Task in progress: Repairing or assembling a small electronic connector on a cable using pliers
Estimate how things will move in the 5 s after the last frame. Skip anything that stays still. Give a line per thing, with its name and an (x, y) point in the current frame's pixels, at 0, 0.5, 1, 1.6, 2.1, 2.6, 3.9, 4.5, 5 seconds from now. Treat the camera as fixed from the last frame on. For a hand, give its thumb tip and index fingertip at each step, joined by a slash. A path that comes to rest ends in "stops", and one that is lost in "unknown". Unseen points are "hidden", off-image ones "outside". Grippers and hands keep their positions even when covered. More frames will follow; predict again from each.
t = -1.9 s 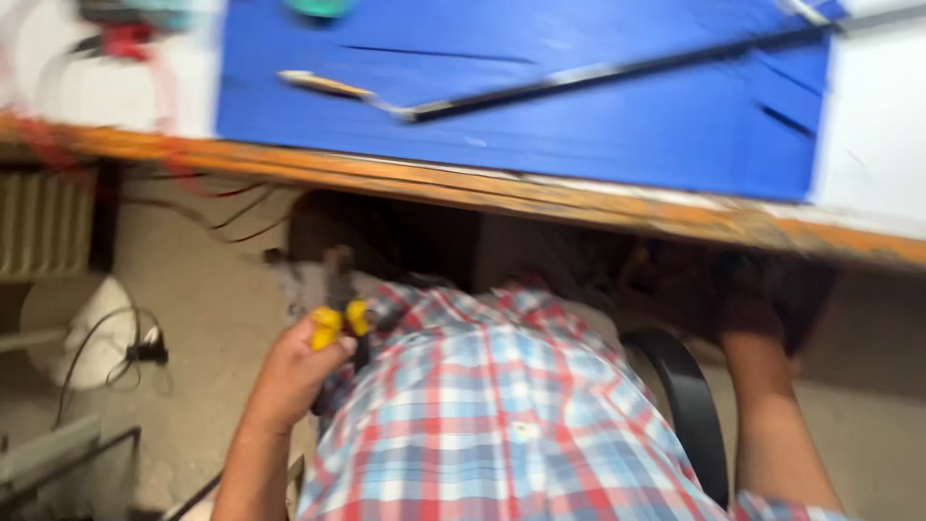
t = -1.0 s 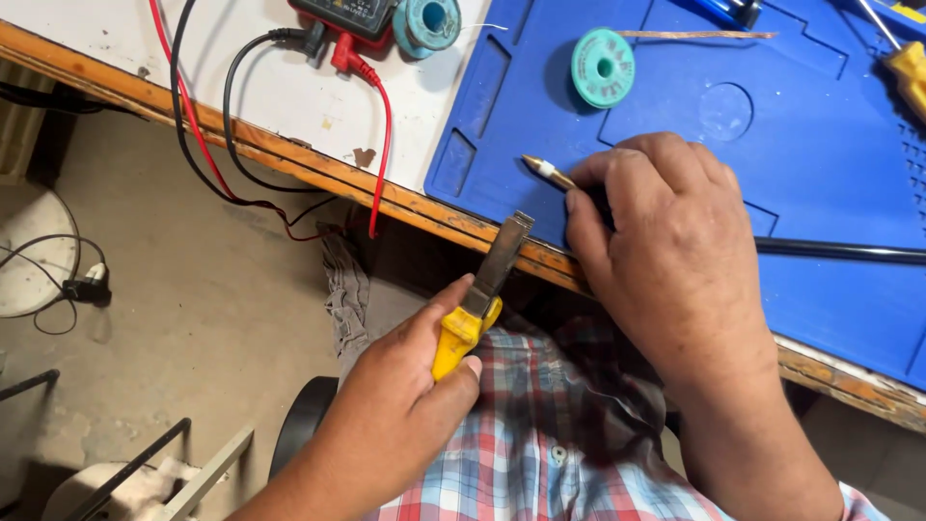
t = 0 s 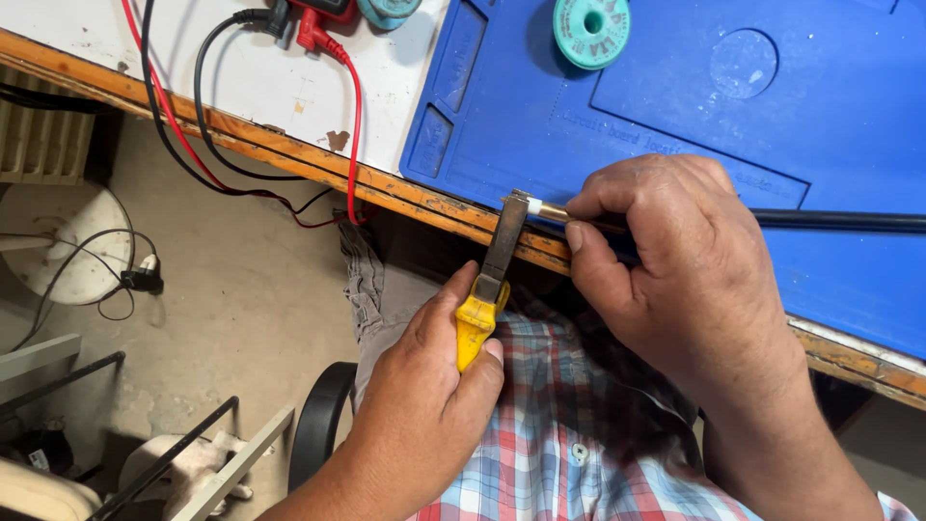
yellow and black combination pliers: (482, 301) (487, 305) (490, 306) (491, 314) (491, 311) (491, 308) (398, 283) (437, 284) (481, 285)
brass connector tip with white collar: (553, 213) (547, 210) (547, 207) (542, 218) (547, 225) (541, 215) hidden hidden (528, 180)
long black cable sleeve: (810, 220) (806, 219) (804, 218) (801, 216) (799, 219) (797, 216) hidden (826, 255) (826, 255)
left hand: (491, 344)/(473, 262) (497, 346)/(478, 263) (500, 349)/(477, 263) (514, 388)/(497, 291) (498, 384)/(477, 271) (536, 393)/(499, 269) (398, 322)/(409, 246) (465, 342)/(466, 275) (510, 354)/(499, 290)
right hand: (577, 225)/(590, 213) (579, 216)/(568, 204) (572, 219)/(571, 207) (576, 228)/(574, 212) (580, 228)/(578, 216) (578, 221)/(576, 212) (801, 385)/(791, 367) (810, 366)/(798, 350) (710, 483)/(676, 427)

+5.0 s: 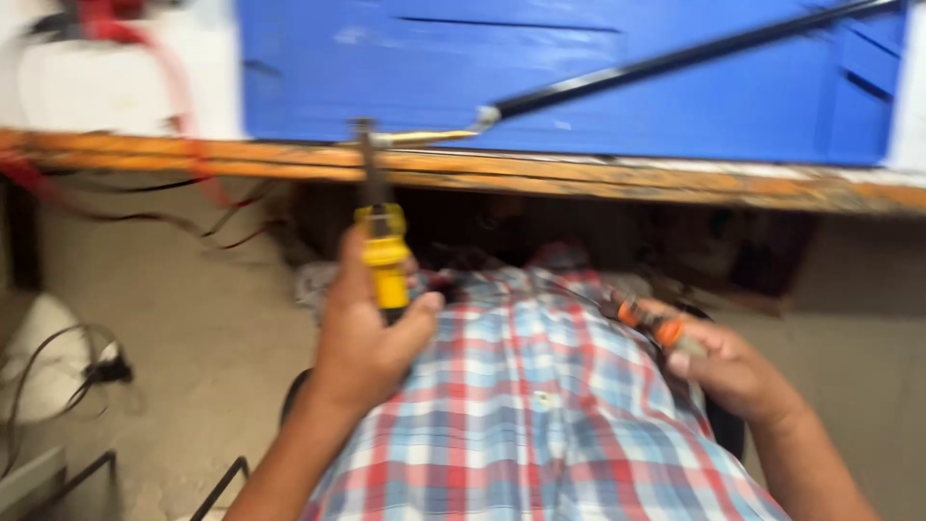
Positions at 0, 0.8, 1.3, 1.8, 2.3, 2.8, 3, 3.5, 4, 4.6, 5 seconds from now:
yellow and black combination pliers: (382, 239) (396, 238) (397, 249) (397, 245) (401, 251) (411, 263) (408, 267) (394, 291) (387, 246) (390, 254) (417, 293)
orange and grey needle-nose pliers: (648, 321) (454, 404) (490, 276) (498, 285) (476, 254) (471, 247) (470, 236) (471, 233) (465, 244) (478, 252) (475, 236)
brass connector tip with white collar: (422, 137) (433, 142) (436, 164) (443, 164) (439, 179) (439, 167) (444, 159) (445, 158) (427, 165) (441, 177) (444, 163)
left hand: (434, 297)/(403, 239) (430, 288)/(384, 210) (426, 283)/(366, 215) (424, 280)/(363, 212) (426, 282)/(365, 216) (448, 306)/(403, 236) (454, 329)/(425, 272) (444, 373)/(442, 329) (419, 284)/(362, 216) (410, 292)/(357, 219) (461, 362)/(438, 306)
right hand: (671, 361)/(632, 324) (490, 435)/(477, 436) (495, 332)/(463, 310) (508, 338)/(476, 319) (479, 328)/(476, 325) (455, 306)/(465, 307) (456, 294)/(458, 284) (463, 282)/(466, 267) (481, 317)/(463, 321) (482, 329)/(499, 321) (461, 297)/(479, 295)

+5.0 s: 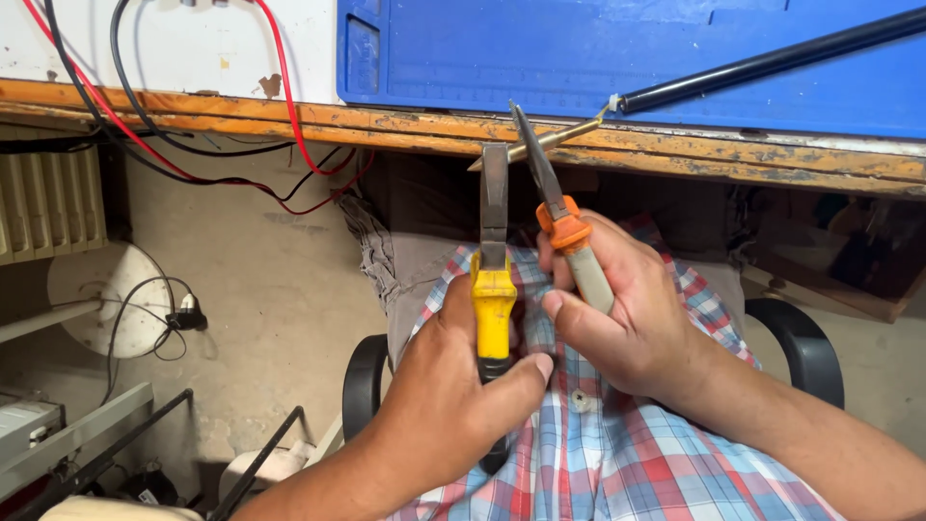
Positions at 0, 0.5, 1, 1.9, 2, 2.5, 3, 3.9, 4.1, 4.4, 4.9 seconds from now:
yellow and black combination pliers: (493, 282) (470, 282) (370, 152) (359, 57) stops
orange and grey needle-nose pliers: (564, 227) (564, 218) (566, 225) (566, 215) (565, 213) (563, 218) (564, 223) (559, 226) (567, 226) (844, 138) (759, 66)
brass connector tip with white collar: (535, 145) (539, 134) (532, 149) (528, 137) (528, 140) (533, 148) (528, 154) (521, 155) (515, 159) (493, 168) (493, 178)
left hand: (539, 360)/(514, 297) (499, 357)/(504, 298) (410, 224)/(308, 132) (500, 152)/(473, 144) (494, 152)/(475, 148) (486, 159)/(484, 209) (498, 176)/(481, 233) (482, 173)/(483, 219) (475, 175)/(487, 206) (458, 175)/(480, 199) (466, 191)/(480, 174)
right hand: (545, 293)/(561, 291) (548, 290)/(544, 271) (561, 304)/(552, 295) (560, 296)/(559, 303) (559, 294)/(559, 302) (553, 296)/(571, 305) (555, 299)/(573, 303) (554, 302)/(555, 299) (574, 311)/(545, 292) (798, 237)/(783, 183) unknown

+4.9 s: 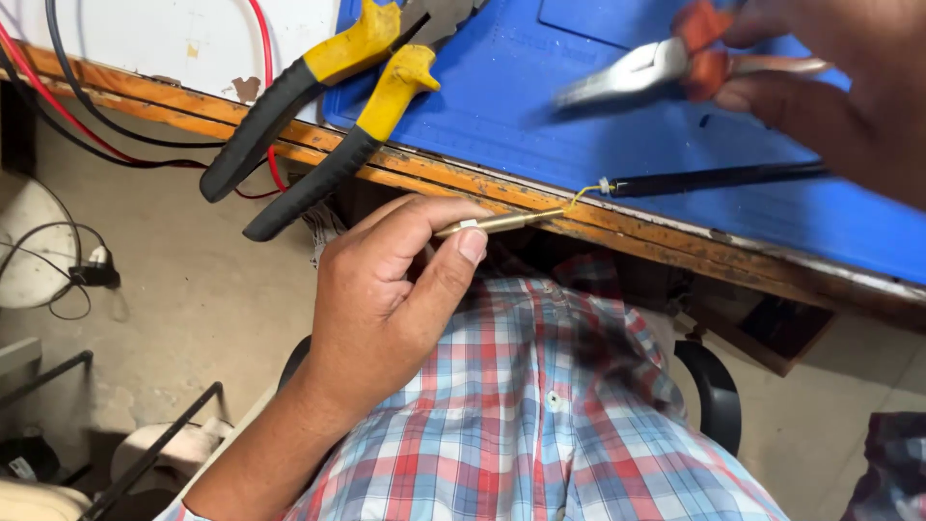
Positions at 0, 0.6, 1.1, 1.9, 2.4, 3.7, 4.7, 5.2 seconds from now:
orange and grey needle-nose pliers: (772, 168) (702, 50) stops
brass connector tip with white collar: (499, 223) (497, 220) (496, 221) (529, 218) (533, 212) stops
left hand: (471, 234)/(485, 213) (468, 236)/(485, 205) (491, 235)/(496, 201) (536, 226)/(505, 206) (538, 210)/(496, 210) (529, 221)/(507, 260) (529, 213)/(495, 231) (504, 211)/(513, 263)

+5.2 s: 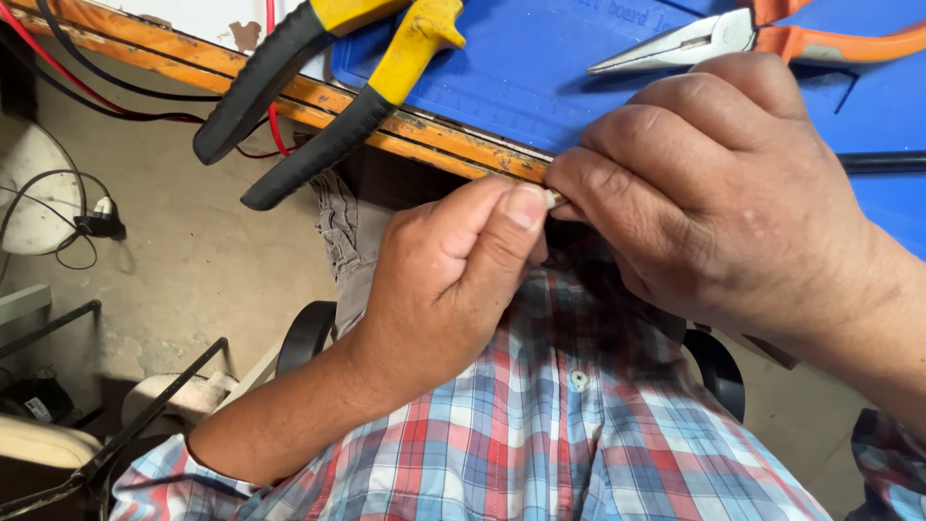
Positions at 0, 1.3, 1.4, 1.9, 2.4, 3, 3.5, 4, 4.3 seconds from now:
brass connector tip with white collar: (557, 198) (526, 199) (519, 204) (509, 215) (518, 221) (526, 224) (529, 225) (513, 229) (517, 228)
left hand: (527, 201)/(530, 255) (503, 220)/(509, 197) (491, 222)/(499, 199) (468, 225)/(486, 216) (485, 224)/(506, 224) (498, 225)/(519, 237) (498, 229)/(517, 233) (495, 247)/(512, 214) (518, 244)/(525, 210)
right hand: (568, 173)/(570, 164) (559, 213)/(579, 161) (567, 209)/(588, 163) (580, 197)/(610, 190) (587, 206)/(598, 205) (595, 211)/(601, 207) (596, 216)/(598, 207) (589, 200)/(595, 201) (587, 205)/(593, 200)

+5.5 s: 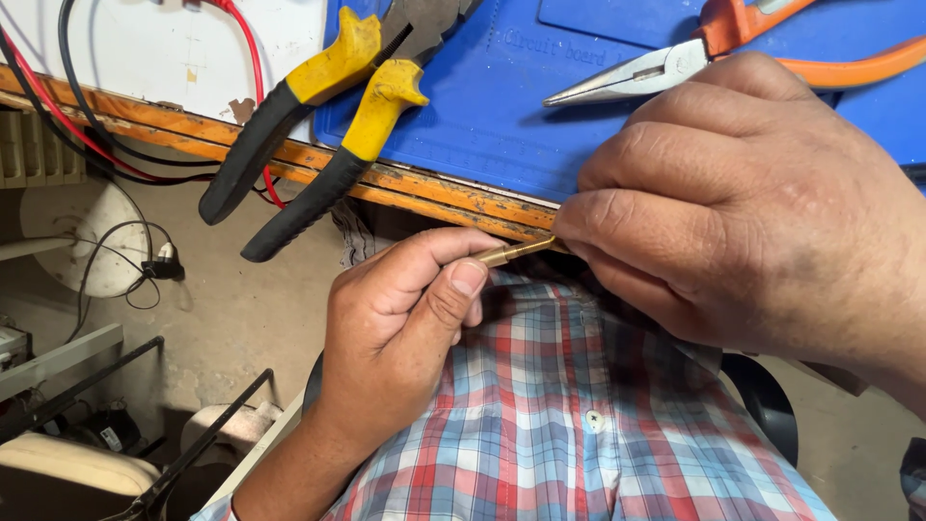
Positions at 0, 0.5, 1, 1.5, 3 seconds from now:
orange and grey needle-nose pliers: (726, 41) (726, 41) outside outside outside
brass connector tip with white collar: (501, 255) (490, 193) (526, 138) (461, 116) (440, 131)
long black cable sleeve: (900, 185) (900, 185) (900, 185) (691, 185) (744, 160)
left hand: (470, 267)/(496, 241) (467, 197)/(465, 173) (429, 106)/(479, 114) (476, 133)/(490, 194) (441, 140)/(491, 178)
right hand: (564, 228)/(571, 219) (662, 155)/(659, 81) (785, 25)/(757, 24) (662, 195)/(692, 158) (680, 160)/(724, 135)

